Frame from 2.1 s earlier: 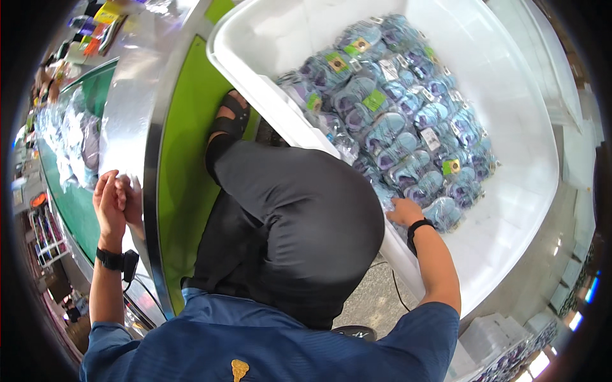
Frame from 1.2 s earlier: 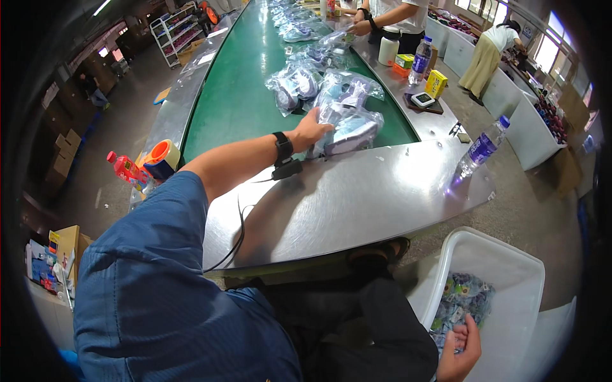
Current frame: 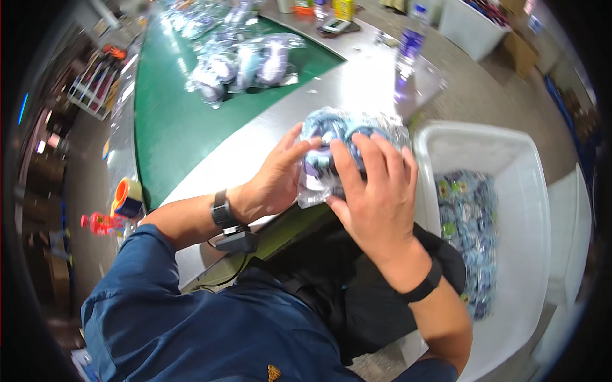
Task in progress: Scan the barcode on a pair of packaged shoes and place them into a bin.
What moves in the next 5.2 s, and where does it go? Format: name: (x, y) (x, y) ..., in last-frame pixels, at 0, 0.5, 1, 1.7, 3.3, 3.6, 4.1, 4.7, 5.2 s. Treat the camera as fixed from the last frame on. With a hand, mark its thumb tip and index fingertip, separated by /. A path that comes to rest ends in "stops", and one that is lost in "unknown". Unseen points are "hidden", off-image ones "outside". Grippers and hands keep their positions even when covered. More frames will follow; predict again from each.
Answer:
bagged pair of blue shoes: (349, 153) (487, 228) (428, 289) hidden hidden hidden hidden hidden hidden
bagged pair of blue shoes: (265, 60) (265, 60) (265, 60) (265, 60) (294, 63) (315, 117) (375, 173) (511, 304) hidden
left hand: (315, 135)/(322, 120) (297, 174)/(309, 177) (291, 162)/(306, 172) (300, 139)/(308, 139) (279, 76)/(266, 54) (296, 120)/(292, 85) (367, 186)/(386, 133) (315, 214)/(330, 191) (199, 105)/(204, 94)
right hand: (338, 198)/(341, 147) (491, 249)/(506, 244) (429, 277)/(437, 272) (458, 229)/(459, 202) (371, 181)/(378, 156) (356, 170)/(387, 118) (381, 201)/(416, 146) (500, 312)/(519, 305) (441, 221)/(449, 189)

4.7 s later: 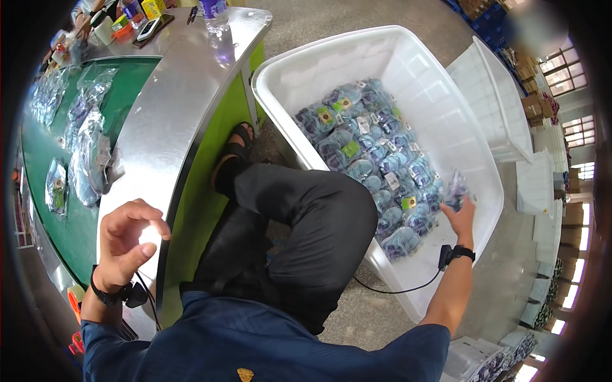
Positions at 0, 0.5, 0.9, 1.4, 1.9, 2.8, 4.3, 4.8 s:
bagged pair of blue shoes: (89, 160) (89, 160) (107, 158) (114, 160) (135, 229) (310, 211) hidden hidden
bagged pair of blue shoes: (56, 186) (56, 186) (56, 186) (56, 186) (56, 186) (56, 186) (75, 198) (88, 182)
left hand: (151, 249)/(156, 216) (61, 201)/(62, 187) (79, 176)/(84, 183) (99, 194)/(72, 174) (100, 236)/(94, 213) (163, 208)/(195, 165) (67, 204)/(73, 210) (77, 187)/(80, 186)
right hand: (449, 201)/(466, 186) (288, 169)/(278, 130) (220, 187)/(208, 162) (228, 174)/(221, 151) (220, 179)/(213, 157) (382, 173)/(365, 165) (238, 134)/(241, 123) (239, 147)/(241, 131)

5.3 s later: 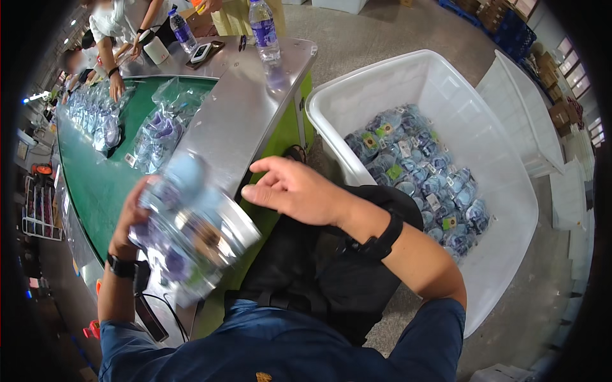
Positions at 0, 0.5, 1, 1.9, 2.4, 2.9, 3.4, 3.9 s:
bagged pair of blue shoes: (191, 229) (415, 177) hidden hidden hidden hidden hidden hidden
bagged pair of blue shoes: (161, 132) (161, 132) (161, 132) (161, 162) (212, 216) (198, 193) (187, 124) (185, 153)
left hand: (143, 211)/(162, 178) (206, 186)/(225, 172) (141, 174)/(132, 168) (150, 188)/(160, 186) (153, 182)/(152, 176) (112, 137)/(122, 139) (144, 158)/(148, 152) (167, 212)/(174, 211)
right hand: (249, 192)/(256, 173) (469, 166)/(458, 160) (455, 144)/(450, 138) (304, 148)/(302, 136) (225, 151)/(235, 146) (201, 71)/(204, 71) (279, 85)/(279, 82) (263, 159)/(248, 149)

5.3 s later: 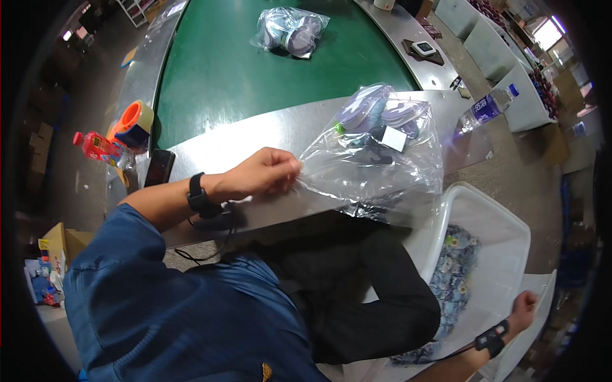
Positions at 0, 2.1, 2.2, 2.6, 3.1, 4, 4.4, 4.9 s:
bagged pair of blue shoes: (382, 143) (424, 249) (435, 256) (488, 279) hidden hidden hidden hidden
bagged pair of blue shoes: (290, 32) (290, 32) (290, 32) (290, 32) (290, 32) (321, 102) (320, 118) (356, 213)
left hand: (296, 158)/(296, 176) (357, 186)/(372, 211) (359, 187)/(370, 212) (348, 186)/(355, 201) (319, 108)/(322, 109) (291, 101)/(309, 77) (307, 112)/(298, 84) (326, 195)/(359, 150)
right hand: (539, 288)/(535, 290) (444, 265)/(439, 238) (451, 269)/(446, 245) (486, 306)/(481, 307) (507, 268)/(504, 246) (402, 226)/(412, 203) (401, 225)/(410, 203) (425, 212)/(408, 205)

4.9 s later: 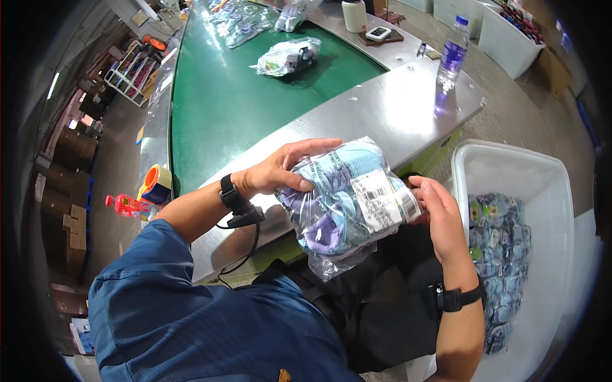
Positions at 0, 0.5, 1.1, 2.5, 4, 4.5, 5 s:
bagged pair of blue shoes: (346, 201) (357, 233) (543, 214) hidden hidden hidden hidden
bagged pair of blue shoes: (288, 56) (288, 56) (288, 56) (310, 68) (375, 178) (372, 278) (488, 301)
left hand: (310, 190)/(340, 144) (328, 224)/(365, 171) (332, 161)/(346, 157) (295, 65)/(293, 74) (336, 157)/(349, 167) (337, 232)/(370, 208) (362, 205)/(375, 204)
right hand: (425, 182)/(411, 182) (388, 217)/(389, 216) (555, 240)/(544, 234) (432, 191)/(433, 181) (427, 192)/(418, 191) (404, 231)/(394, 232) (515, 348)/(517, 335)

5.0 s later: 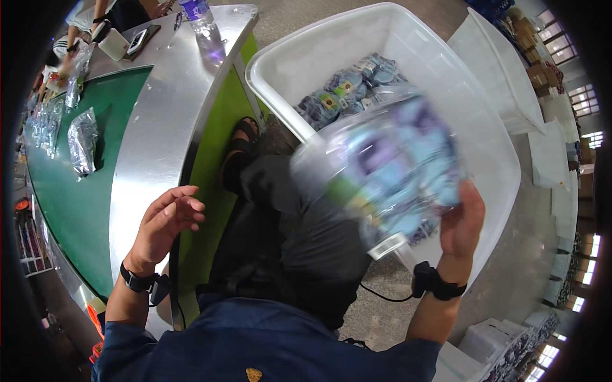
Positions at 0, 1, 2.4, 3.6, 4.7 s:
bagged pair of blue shoes: (83, 141) (83, 141) (124, 146) (257, 231) hidden
left hand: (171, 206)/(194, 189) (140, 165)/(148, 153) (108, 158)/(110, 155) (155, 200)/(191, 173) (121, 176)/(129, 167)
right hand: (464, 185)/(455, 171) (367, 107)/(344, 98) (248, 136)/(248, 122) (293, 173)/(290, 152) (338, 97)/(324, 88)

